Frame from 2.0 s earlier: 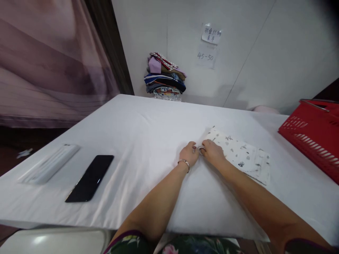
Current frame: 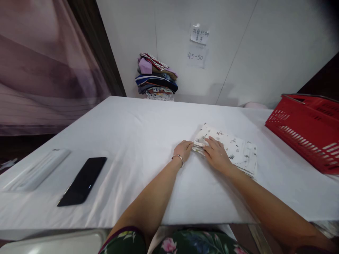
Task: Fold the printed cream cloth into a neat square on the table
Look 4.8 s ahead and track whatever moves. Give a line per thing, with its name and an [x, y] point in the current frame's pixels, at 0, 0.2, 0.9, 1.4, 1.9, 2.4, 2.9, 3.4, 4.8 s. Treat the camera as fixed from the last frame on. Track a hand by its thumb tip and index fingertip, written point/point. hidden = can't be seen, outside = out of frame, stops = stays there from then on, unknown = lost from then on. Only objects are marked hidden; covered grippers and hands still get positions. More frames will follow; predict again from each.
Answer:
right hand: [205, 151]/[203, 150] [201, 149]/[198, 148] [196, 147]/[193, 148] [207, 149]/[203, 146] [210, 153]/[207, 149] [210, 149]/[209, 150] [206, 147]/[204, 147] [201, 144]/[200, 146] [198, 147]/[197, 149]

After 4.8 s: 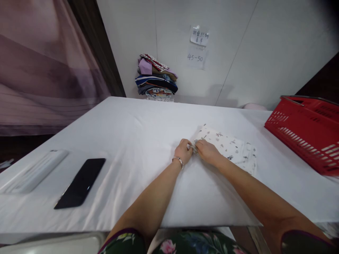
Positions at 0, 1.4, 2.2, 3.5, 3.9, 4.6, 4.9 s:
right hand: [198, 148]/[196, 150] [223, 162]/[219, 160] [224, 166]/[219, 162] [227, 166]/[221, 159] [230, 167]/[224, 156] [230, 161]/[225, 157] [229, 168]/[223, 164]

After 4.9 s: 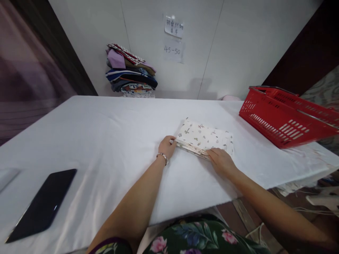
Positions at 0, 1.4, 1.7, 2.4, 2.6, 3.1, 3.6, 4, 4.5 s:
right hand: [210, 157]/[205, 154] [197, 151]/[195, 147] [192, 148]/[190, 146] [190, 145]/[190, 146] [190, 145]/[190, 146] [184, 148]/[183, 138] [179, 143]/[178, 136] [178, 142]/[178, 138] [179, 142]/[178, 140]

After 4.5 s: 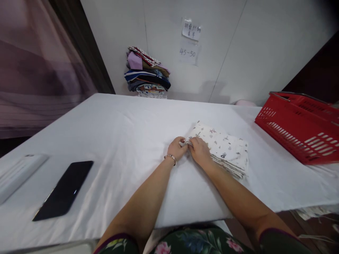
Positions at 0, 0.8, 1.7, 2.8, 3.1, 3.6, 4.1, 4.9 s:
printed cream cloth: [219, 147] [217, 146] [217, 145] [213, 150] [196, 131] [178, 144] [183, 148] [182, 149]
left hand: [186, 146]/[186, 141] [186, 143]/[187, 141] [188, 143]/[186, 140] [186, 151]/[184, 142] [169, 115]/[167, 109] [148, 152]/[142, 142] [185, 159]/[183, 157] [207, 157]/[205, 158]
right hand: [190, 145]/[189, 142] [237, 176]/[235, 165] [250, 168]/[249, 163] [243, 163]/[243, 153] [228, 130]/[230, 119] [205, 143]/[207, 133] [217, 153]/[218, 158] [213, 161]/[215, 165]

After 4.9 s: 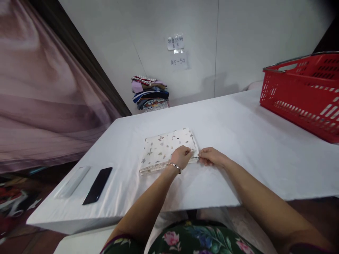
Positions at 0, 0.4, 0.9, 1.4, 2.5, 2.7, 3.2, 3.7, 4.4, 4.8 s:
left hand: [192, 153]/[192, 154] [194, 156]/[195, 156] [193, 158]/[195, 154] [167, 160]/[172, 154] [148, 170]/[149, 162] [145, 172]/[146, 163] [145, 171]/[146, 165] [142, 170]/[145, 163] [144, 155]/[142, 153] unknown
right hand: [198, 155]/[201, 159] [198, 156]/[199, 158] [196, 154]/[200, 157] [192, 149]/[196, 151] [191, 153]/[197, 155] [191, 155]/[197, 156] [194, 157]/[199, 159] [194, 156]/[199, 158] [192, 148]/[197, 144] [188, 150]/[192, 140]

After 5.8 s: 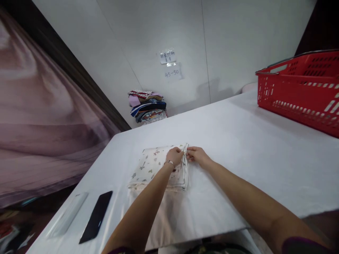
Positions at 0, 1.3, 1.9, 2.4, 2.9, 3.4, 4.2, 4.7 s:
left hand: [183, 152]/[182, 154] [184, 155]/[181, 151] [180, 152]/[179, 151] [178, 150]/[178, 150] [179, 150]/[179, 150] [183, 154]/[182, 152] [186, 154]/[184, 153] [186, 145]/[184, 146]
right hand: [187, 153]/[186, 150] [190, 149]/[189, 143] [185, 147]/[186, 146] [188, 146]/[188, 144] [186, 147]/[186, 148] [189, 146]/[188, 146] [189, 144]/[185, 143] [188, 142]/[190, 146]

